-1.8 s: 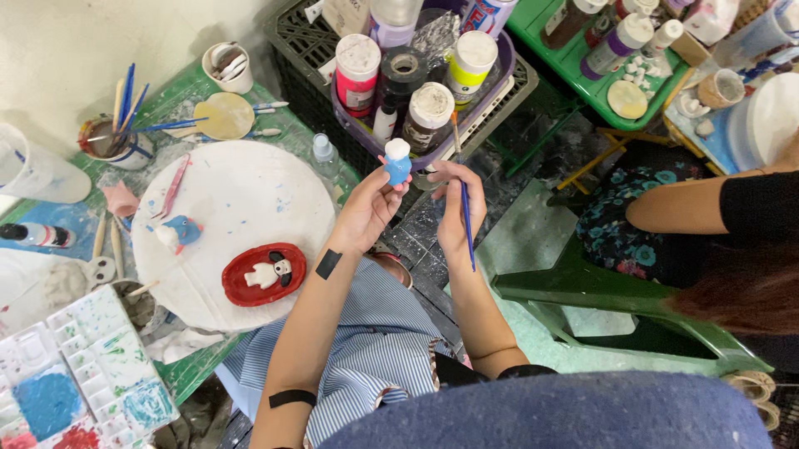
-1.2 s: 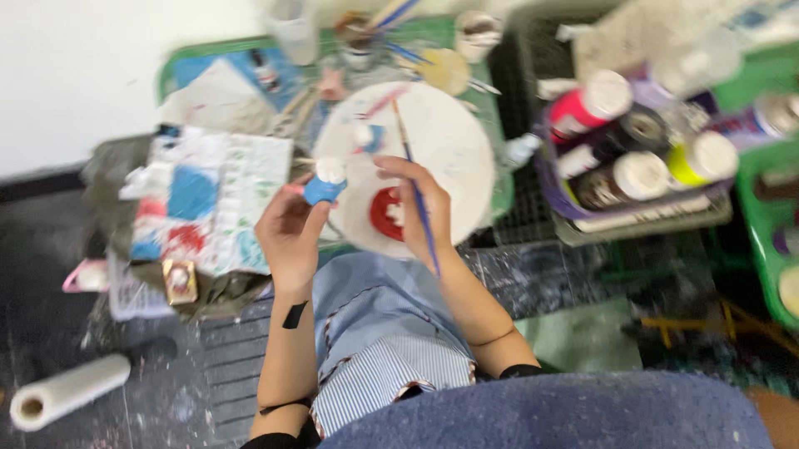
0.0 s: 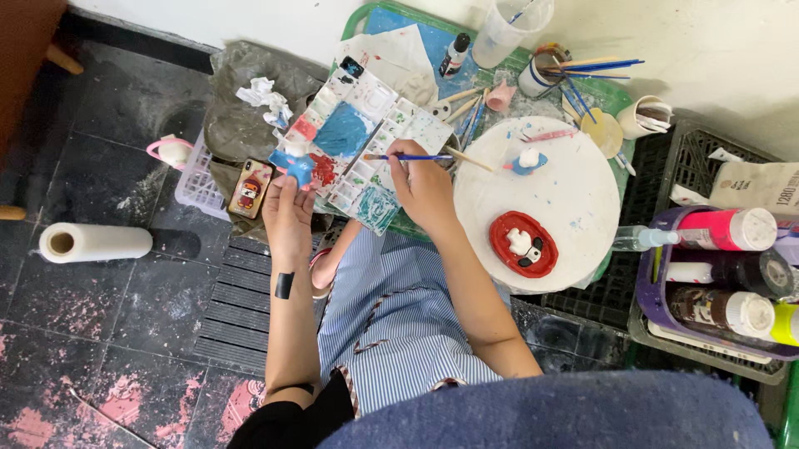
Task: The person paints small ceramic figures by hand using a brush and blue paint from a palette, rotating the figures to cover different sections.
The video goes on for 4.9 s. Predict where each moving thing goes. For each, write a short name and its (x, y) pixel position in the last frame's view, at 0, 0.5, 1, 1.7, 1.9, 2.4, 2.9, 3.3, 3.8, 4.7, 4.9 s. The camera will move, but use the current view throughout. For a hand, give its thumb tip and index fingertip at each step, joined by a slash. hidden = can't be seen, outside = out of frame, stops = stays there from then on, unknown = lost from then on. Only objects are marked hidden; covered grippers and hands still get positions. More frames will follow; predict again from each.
blue and white ceramic figurine: (298, 163) (310, 167) (473, 189) (488, 209) (484, 209) (483, 213) stops
blue-handled flat paintbrush: (409, 157) (438, 171) (596, 265) (579, 257) (578, 263) (575, 266) (573, 264) (569, 262) (570, 261) (568, 268) (559, 274)
left hand: (287, 181)/(291, 183) (299, 183)/(301, 185) (456, 197)/(468, 199) (471, 212)/(484, 225) (468, 215)/(479, 224) (473, 228)/(470, 223) (475, 231)/(462, 218) (469, 226)/(466, 221) (456, 214)/(459, 235) (458, 215)/(465, 236) (460, 219)/(466, 237)
right hand: (393, 161)/(392, 154) (417, 170)/(421, 163) (598, 253)/(591, 256) (569, 242)/(568, 246) (571, 249)/(568, 252) (562, 254)/(562, 255) (563, 252)/(561, 254) (561, 251)/(560, 252) (556, 253)/(555, 253) (554, 259)/(555, 256) (547, 265)/(550, 262)

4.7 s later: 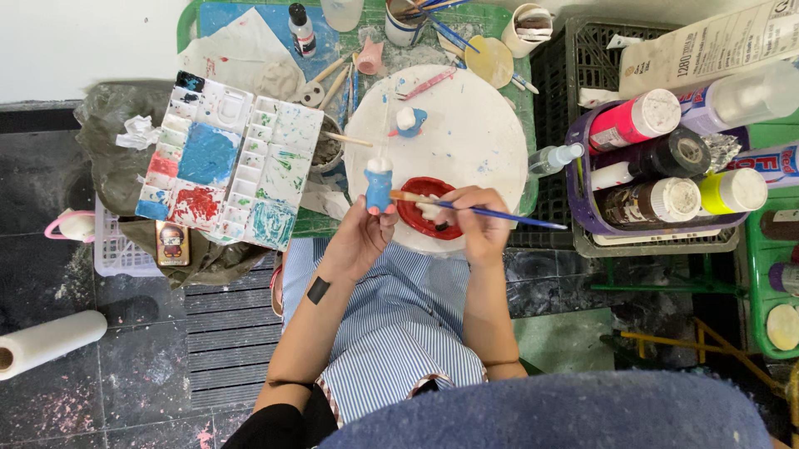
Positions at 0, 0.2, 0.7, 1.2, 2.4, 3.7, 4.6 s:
blue and white ceramic figurine: (378, 186) (384, 189) (378, 187) (379, 189) (361, 198) (365, 195) (365, 180)
blue-handled flat paintbrush: (477, 211) (470, 220) (484, 214) (473, 228) (484, 203) (456, 203) (494, 211)
left hand: (359, 195)/(374, 213) (364, 197)/(376, 213) (362, 199)/(375, 199) (373, 202)/(370, 201) (348, 199)/(371, 212) (354, 204)/(372, 205) (371, 204)/(349, 192)
right hand: (460, 207)/(461, 204) (455, 215)/(457, 211) (465, 210)/(464, 208) (455, 220)/(454, 218) (479, 203)/(468, 200) (448, 198)/(439, 199) (479, 203)/(478, 200)

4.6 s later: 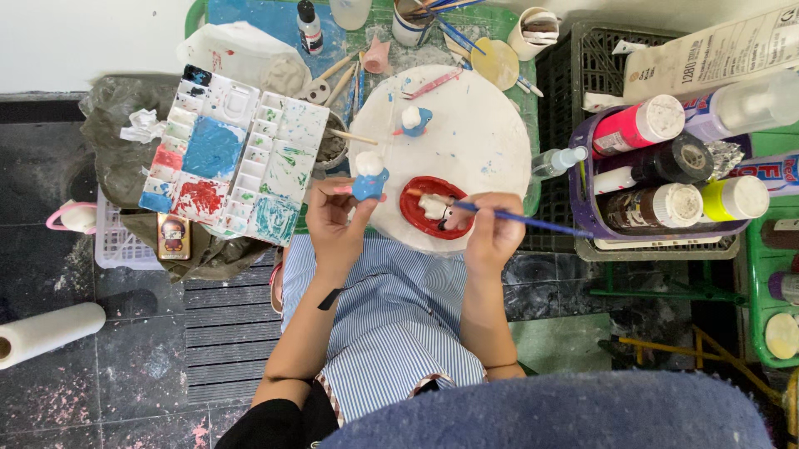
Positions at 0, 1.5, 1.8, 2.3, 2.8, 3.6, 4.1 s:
blue-handled flat paintbrush: (497, 213) (464, 230) (465, 232) (443, 256) (452, 257) (450, 246) (446, 255)
left hand: (373, 202)/(352, 190) (378, 196)/(354, 194) (374, 198)/(346, 200) (382, 200)/(348, 209) (377, 202)/(355, 219) (379, 204)/(333, 202) (378, 205)/(335, 192)
right hand: (483, 204)/(482, 202) (440, 222)/(446, 216) (440, 220)/(444, 215) (416, 232)/(429, 227) (426, 232)/(429, 229) (429, 230)/(428, 224) (424, 238)/(423, 233)

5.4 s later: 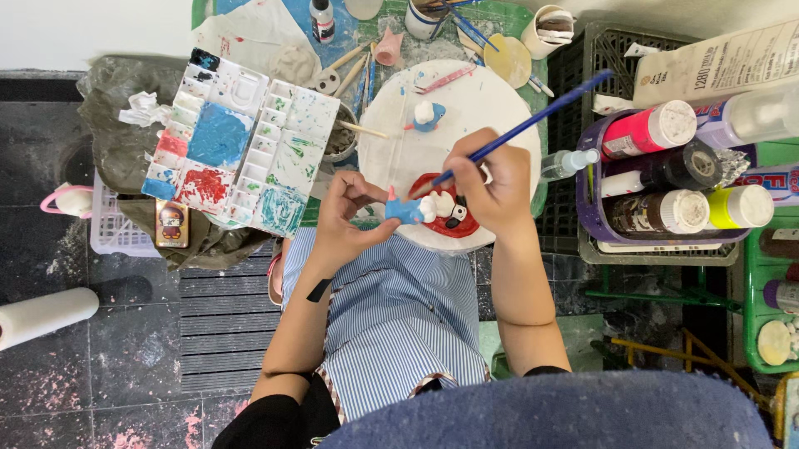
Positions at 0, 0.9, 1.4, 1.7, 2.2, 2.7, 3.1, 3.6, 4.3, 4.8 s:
blue and white ceramic figurine: (407, 211) (289, 216) (249, 196) (275, 193) (362, 199) (406, 203) (395, 197) (393, 194) (382, 190) (377, 185)
blue-handled flat paintbrush: (506, 137) (304, 146) (293, 160) (301, 172) (489, 154) (492, 157) (518, 188) (495, 199) (507, 209) (505, 226)
left hand: (396, 221)/(365, 191) (276, 230)/(253, 222) (239, 212)/(216, 215) (267, 211)/(242, 211) (349, 214)/(321, 203) (395, 217)/(360, 205) (395, 212)/(356, 210) (397, 211)/(366, 219) (378, 208)/(362, 226) (372, 204)/(357, 227)
right hand: (452, 155)/(452, 160) (289, 155)/(290, 143) (285, 169)/(276, 157) (291, 179)/(270, 164) (471, 156)/(467, 158) (460, 165)/(451, 165) (481, 181)/(473, 181) (457, 195)/(455, 191) (479, 206)/(470, 201) (476, 215)/(467, 210)

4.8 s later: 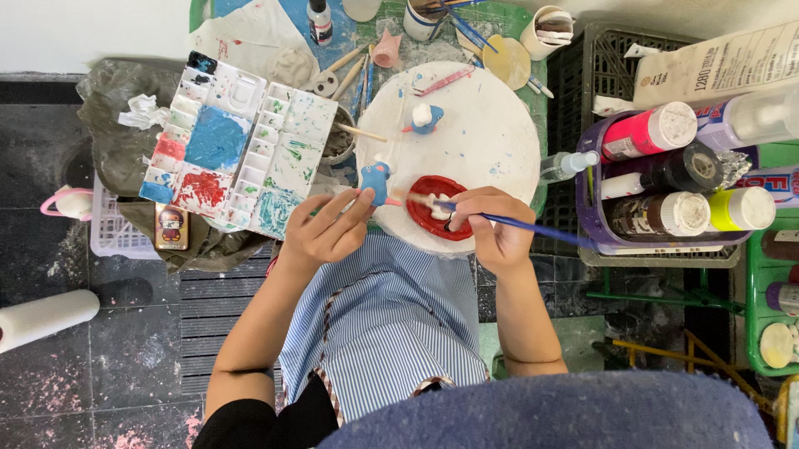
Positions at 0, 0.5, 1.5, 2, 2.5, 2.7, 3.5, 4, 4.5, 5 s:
blue and white ceramic figurine: (375, 181) (374, 179) (369, 175) (386, 178) (381, 184) (376, 186) (374, 190) (417, 184) (408, 176) (379, 182)
blue-handled flat paintbrush: (502, 221) (496, 220) (473, 216) (438, 240) (462, 251) (471, 228) (506, 192) (478, 198) (490, 215) (512, 216)
left hand: (370, 200)/(355, 222) (367, 197)/(354, 221) (364, 193)/(323, 188) (371, 198)/(337, 188) (373, 202)/(332, 194) (373, 200)/(348, 203) (373, 210)/(331, 214) (395, 194)/(396, 193) (402, 198)/(392, 186) (375, 202)/(352, 185)
right hand: (473, 210)/(464, 205) (476, 214)/(460, 208) (453, 207)/(455, 200) (420, 229)/(417, 217) (440, 235)/(433, 228) (460, 219)/(450, 211) (508, 194)/(497, 181) (465, 195)/(469, 179) (481, 207)/(473, 194) (505, 207)/(494, 199)

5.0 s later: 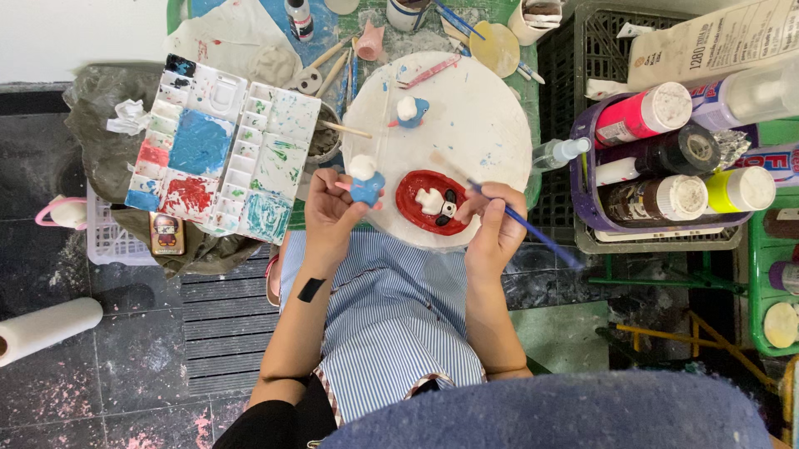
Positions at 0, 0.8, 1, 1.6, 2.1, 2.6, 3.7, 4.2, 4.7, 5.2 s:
blue and white ceramic figurine: (366, 182) (375, 174) (418, 157) (469, 149) (471, 146) (469, 145) (462, 147) stops
blue-handled flat paintbrush: (506, 210) (518, 204) (512, 185) (510, 166) (500, 161) (499, 162) (263, 150) (267, 149) (350, 180) (537, 225)
left hand: (365, 202)/(341, 186) (380, 198)/(349, 174) (418, 178)/(386, 151) (460, 168)/(441, 136) (468, 163)/(462, 117) (459, 162)/(475, 114) (196, 244)/(156, 226) (162, 233)/(123, 215) (244, 213)/(221, 192) (397, 227)/(382, 181)
right hand: (498, 200)/(487, 193) (511, 195)/(502, 186) (480, 189)/(499, 165) (467, 172)/(499, 145) (466, 168)/(493, 145) (466, 166)/(492, 147) (241, 155)/(246, 148) (243, 156)/(256, 150) (323, 178)/(327, 175) (524, 213)/(530, 209)

